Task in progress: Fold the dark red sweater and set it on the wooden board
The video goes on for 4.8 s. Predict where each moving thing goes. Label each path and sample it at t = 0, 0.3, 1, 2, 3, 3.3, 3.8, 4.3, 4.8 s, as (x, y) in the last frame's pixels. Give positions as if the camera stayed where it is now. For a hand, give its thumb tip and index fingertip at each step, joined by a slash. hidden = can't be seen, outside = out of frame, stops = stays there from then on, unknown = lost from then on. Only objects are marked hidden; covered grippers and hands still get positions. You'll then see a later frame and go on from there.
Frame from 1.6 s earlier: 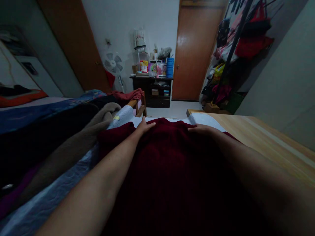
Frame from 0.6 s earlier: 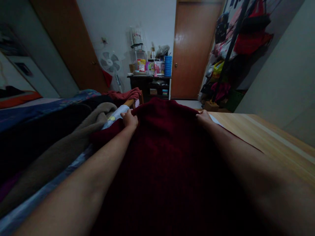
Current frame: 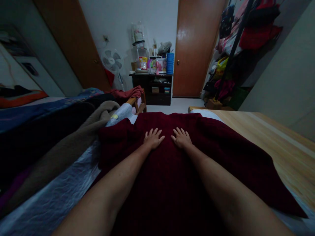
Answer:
dark red sweater: (168, 167) (166, 168) (176, 176) (173, 173) (171, 176) (169, 179) (170, 181) (172, 188) (177, 184)
left hand: (164, 137)/(161, 131) (152, 141)/(147, 134) (157, 171)/(157, 157) (155, 170)/(156, 157) (155, 171)/(156, 157) (159, 170)/(156, 159) (186, 211)/(180, 181) unknown
right hand: (171, 136)/(174, 130) (175, 140)/(179, 134) (257, 162)/(253, 158) (220, 139)/(222, 146) (226, 160)/(227, 156) (236, 168)/(235, 174) (228, 195)/(221, 190) (266, 227)/(256, 215) (213, 210)/(208, 181)

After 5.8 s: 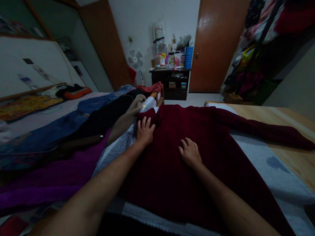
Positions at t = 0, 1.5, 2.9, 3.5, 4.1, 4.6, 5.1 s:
dark red sweater: (186, 151) (187, 150) (187, 151) (185, 153) (186, 151) (184, 150) (182, 145)
right hand: (180, 147)/(182, 140) (180, 147)/(182, 140) (180, 177)/(181, 160) (197, 197)/(194, 180) (183, 165)/(181, 156) (184, 142)/(187, 134) (186, 139)/(187, 132)

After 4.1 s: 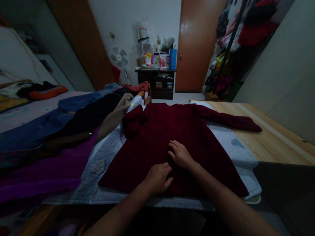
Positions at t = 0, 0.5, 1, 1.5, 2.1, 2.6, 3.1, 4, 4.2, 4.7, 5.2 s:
dark red sweater: (172, 141) (171, 141) (169, 138) (169, 137) (167, 135) (167, 135) (167, 135) (167, 136) (168, 136) (169, 136) (170, 135)
left hand: (172, 180)/(170, 176) (173, 158)/(173, 159) (170, 120)/(168, 117) (172, 123)/(169, 118) (172, 124)/(169, 119) (172, 125)/(169, 120) (173, 125)/(169, 120) (173, 124)/(169, 119) (173, 124)/(169, 119) (167, 122)/(168, 118) (165, 118)/(162, 114)
right hand: (170, 153)/(169, 146) (171, 134)/(173, 128) (173, 132)/(174, 127) (173, 117)/(174, 114) (176, 110)/(180, 108) (179, 108)/(181, 105) (183, 105)/(184, 106) (175, 109)/(180, 106) (175, 111)/(178, 108) (171, 121)/(172, 118) (170, 122)/(170, 117)

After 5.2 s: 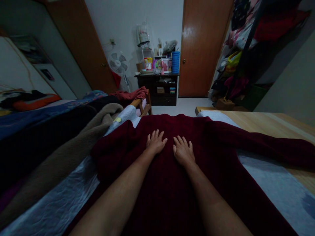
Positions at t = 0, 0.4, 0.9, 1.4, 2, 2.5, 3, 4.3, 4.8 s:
left hand: (166, 139)/(162, 132) (154, 122)/(152, 120) (158, 123)/(154, 123) (165, 134)/(162, 129) (156, 116)/(157, 114) (164, 126)/(159, 120) (171, 138)/(169, 132) (165, 148)/(163, 140) (167, 168)/(162, 153)

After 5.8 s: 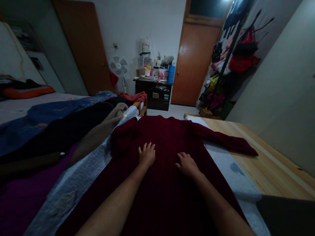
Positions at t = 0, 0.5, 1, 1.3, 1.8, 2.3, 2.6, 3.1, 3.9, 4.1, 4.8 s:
dark red sweater: (163, 164) (164, 163) (165, 162) (165, 161) (166, 162) (168, 166) (170, 166) (168, 168) (168, 168) (170, 169) (171, 168)
left hand: (155, 151)/(155, 145) (171, 155)/(167, 146) (170, 156)/(167, 147) (169, 156)/(167, 147) (169, 162)/(166, 152) (169, 174)/(167, 161) (170, 178)/(167, 163) (172, 209)/(172, 187) (171, 219)/(176, 207) (172, 227)/(177, 219) outside/(177, 225)
right hand: (177, 160)/(177, 154) (201, 139)/(202, 144) (203, 139)/(206, 138) (202, 146)/(206, 146) (207, 158)/(210, 157) (218, 173)/(221, 173) (224, 188)/(225, 187) (230, 210)/(225, 196) (239, 220)/(235, 216) (246, 232)/(244, 231) (183, 198)/(176, 194)

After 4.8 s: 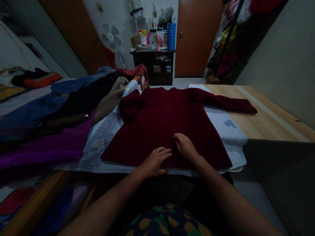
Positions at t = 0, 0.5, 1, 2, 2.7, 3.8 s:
left hand: (167, 174)/(173, 155) (162, 163)/(170, 155) (160, 157)/(165, 155) (159, 167)/(161, 164) (163, 161)/(164, 161) (128, 152)/(137, 144)
right hand: (178, 141)/(173, 139) (175, 142)/(171, 138) (167, 157)/(166, 151) (167, 159)/(168, 161) (167, 163)/(164, 158) (162, 161)/(164, 160)

